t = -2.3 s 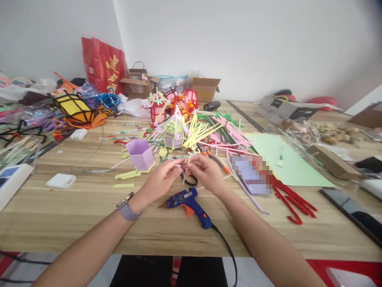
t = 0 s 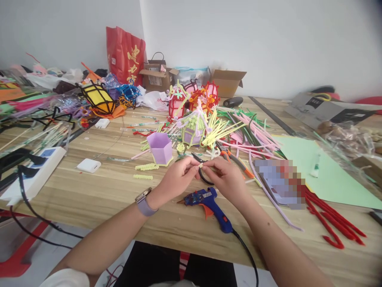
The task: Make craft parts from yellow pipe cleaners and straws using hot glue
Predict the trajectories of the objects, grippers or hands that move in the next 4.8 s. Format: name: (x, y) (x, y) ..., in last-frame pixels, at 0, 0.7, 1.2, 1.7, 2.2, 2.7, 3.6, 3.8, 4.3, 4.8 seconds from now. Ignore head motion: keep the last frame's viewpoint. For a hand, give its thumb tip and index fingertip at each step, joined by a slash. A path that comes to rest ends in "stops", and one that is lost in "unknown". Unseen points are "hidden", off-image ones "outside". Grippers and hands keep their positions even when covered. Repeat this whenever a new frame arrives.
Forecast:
blue hot glue gun: (209, 201) (209, 201) (209, 201) (209, 201) (209, 201) (220, 196) (236, 164) (240, 166) (235, 171) (232, 171)
thin pale straw stick: (192, 167) hidden hidden hidden (184, 157) (183, 164) (184, 157) (188, 160) (182, 177) (181, 178)
short yellow pipe cleaner: (201, 165) (200, 169) (198, 168) (201, 170) (195, 152) (193, 171) (196, 166) stops
left hand: (199, 167)/(200, 168) (198, 170)/(198, 170) (197, 171)/(193, 172) (197, 169)/(195, 171) (187, 158)/(187, 165) (184, 167)/(182, 170) (186, 157)/(188, 165) (190, 164)/(194, 166) (195, 172)/(200, 177) (193, 173)/(199, 178)
right hand: (204, 167)/(201, 170) (202, 170)/(201, 171) (204, 171)/(199, 171) (212, 164)/(207, 164) (213, 210)/(217, 211) (218, 209)/(220, 207) (238, 187)/(226, 173) (238, 176)/(231, 176) (230, 173)/(226, 181) (228, 169)/(225, 182)

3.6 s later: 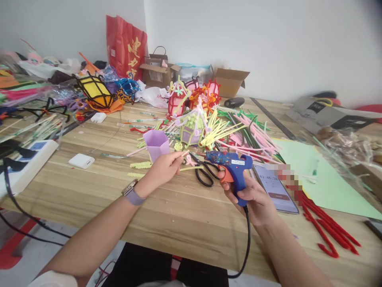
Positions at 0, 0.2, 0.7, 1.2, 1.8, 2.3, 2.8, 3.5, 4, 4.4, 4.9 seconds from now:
blue hot glue gun: (235, 167) (238, 169) (231, 174) (229, 175) (229, 174) (229, 174) stops
thin pale straw stick: (181, 157) (185, 161) (177, 178) stops
left hand: (183, 157)/(184, 166) (186, 164)/(191, 167) (191, 173)/(197, 179) (189, 174)/(195, 179) (190, 175)/(195, 181) stops
right hand: (235, 191)/(223, 175) (235, 180)/(228, 179) (227, 176)/(223, 184) (226, 172)/(222, 185) (225, 171)/(223, 185) (225, 172)/(227, 191) (223, 173)/(227, 195) (222, 175)/(230, 198) stops

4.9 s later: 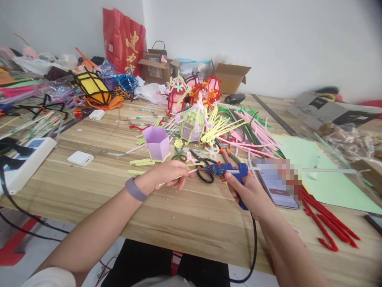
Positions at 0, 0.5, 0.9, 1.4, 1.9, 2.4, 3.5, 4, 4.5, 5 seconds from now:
blue hot glue gun: (233, 172) (232, 173) (230, 174) (212, 189) (234, 166) (231, 167) stops
thin pale straw stick: (177, 177) (177, 178) (175, 162) (169, 153) (176, 170) (177, 174) stops
left hand: (191, 174)/(193, 179) (190, 173)/(194, 180) (186, 156)/(192, 159) (178, 146)/(183, 145) (191, 166)/(194, 169) (191, 171)/(193, 173) stops
right hand: (224, 171)/(233, 193) (222, 172)/(232, 193) (223, 180)/(218, 186) (215, 211)/(212, 202) (225, 168)/(222, 178) (224, 168)/(222, 184) (223, 169)/(223, 187) (223, 170)/(224, 187) (221, 171)/(228, 188) (221, 172)/(229, 188)

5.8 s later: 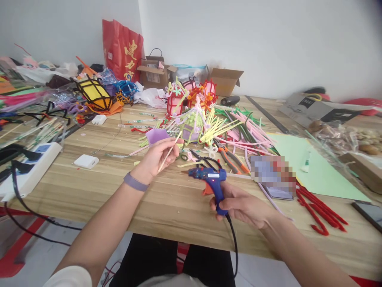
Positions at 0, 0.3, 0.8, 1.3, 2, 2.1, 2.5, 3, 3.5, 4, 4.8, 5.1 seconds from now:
blue hot glue gun: (214, 179) (202, 197) stops
thin pale straw stick: (170, 151) (173, 153) (177, 158) (178, 160) (192, 161) (192, 160) (190, 155) (190, 155) (190, 154) (191, 156) (193, 164) (194, 164)
short yellow pipe cleaner: (189, 165) (189, 165) (187, 165) (194, 154) (200, 156) (200, 156) (217, 142) hidden hidden hidden hidden hidden
long yellow pipe cleaner: hidden hidden hidden hidden hidden hidden hidden (213, 131) (228, 121) (281, 204) (246, 194) (247, 194)
left hand: (178, 144)/(184, 143) (180, 146)/(185, 144) (185, 151)/(187, 147) (186, 150)/(187, 148) (195, 160)/(196, 158) (195, 160)/(196, 158) (191, 156)/(193, 157) (192, 156)/(193, 157) (191, 156)/(192, 156) (194, 156)/(194, 156) (199, 162)/(199, 162) (200, 162)/(199, 164)
right hand: (221, 207)/(209, 188) (217, 231)/(200, 207) (203, 170)/(202, 175) (199, 157)/(197, 161) (204, 162)/(201, 164) (205, 162)/(202, 163) (220, 145)/(215, 145) (212, 132)/(214, 130) (235, 110)/(226, 113) (205, 163)/(200, 161) (204, 163)/(204, 168) (205, 164)/(205, 170)

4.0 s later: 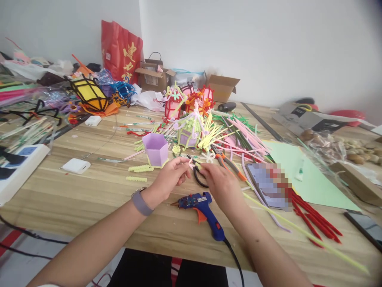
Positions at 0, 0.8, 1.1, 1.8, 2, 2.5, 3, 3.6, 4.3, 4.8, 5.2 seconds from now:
thin pale straw stick: (188, 163) (190, 172) (191, 172) (189, 177) (189, 178) (185, 185) (184, 178) (187, 177) (193, 179) (194, 175) (195, 171)
long yellow pipe cleaner: (281, 217) (244, 205) (245, 205) (243, 204) (244, 204) (245, 209) (245, 208) (245, 208) (243, 207) (246, 211) (256, 216)
left hand: (191, 163)/(191, 163) (197, 170)/(197, 170) (197, 170)/(197, 171) (196, 169)/(190, 179) (195, 170)/(188, 180) (196, 178)/(185, 183) (192, 164)/(194, 172) (196, 176)/(194, 173) (193, 174)/(195, 175) (195, 174)/(194, 176) (198, 177)/(196, 174)
right hand: (203, 171)/(197, 168) (202, 171)/(202, 176) (202, 172)/(203, 178) (200, 177)/(201, 185) (199, 178)/(200, 185) (197, 180)/(196, 185) (197, 176)/(197, 181) (198, 176)/(197, 179) (198, 178)/(197, 183) (197, 178)/(197, 182) (200, 181)/(196, 178)

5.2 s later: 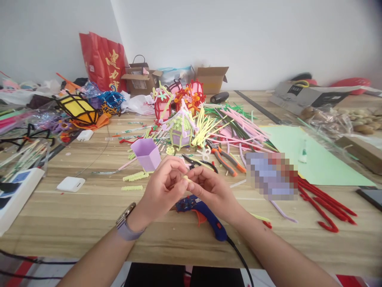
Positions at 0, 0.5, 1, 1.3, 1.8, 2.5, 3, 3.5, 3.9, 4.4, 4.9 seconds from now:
thin pale straw stick: (185, 173) (185, 169) (201, 159) (200, 158) (203, 157) (217, 168) stops
long yellow pipe cleaner: (251, 214) (240, 208) (247, 197) (246, 194) (243, 191) (241, 191) stops
left hand: (187, 179)/(185, 176) (185, 170)/(186, 169) (183, 167)/(185, 180) (187, 171)/(186, 185) (186, 172)/(183, 187) (191, 173)/(189, 184) (191, 177)/(189, 184) (192, 179)/(187, 184) (192, 179)/(185, 185) (194, 177)/(193, 175) (194, 173)/(190, 183)
right hand: (188, 184)/(186, 180) (192, 178)/(194, 181) (199, 178)/(197, 185) (197, 177)/(196, 184) (194, 179)/(193, 181) (196, 180)/(191, 182) (196, 181)/(191, 183) (196, 184)/(191, 187) (195, 183)/(190, 187) (196, 181)/(191, 182) (195, 182)/(190, 183)

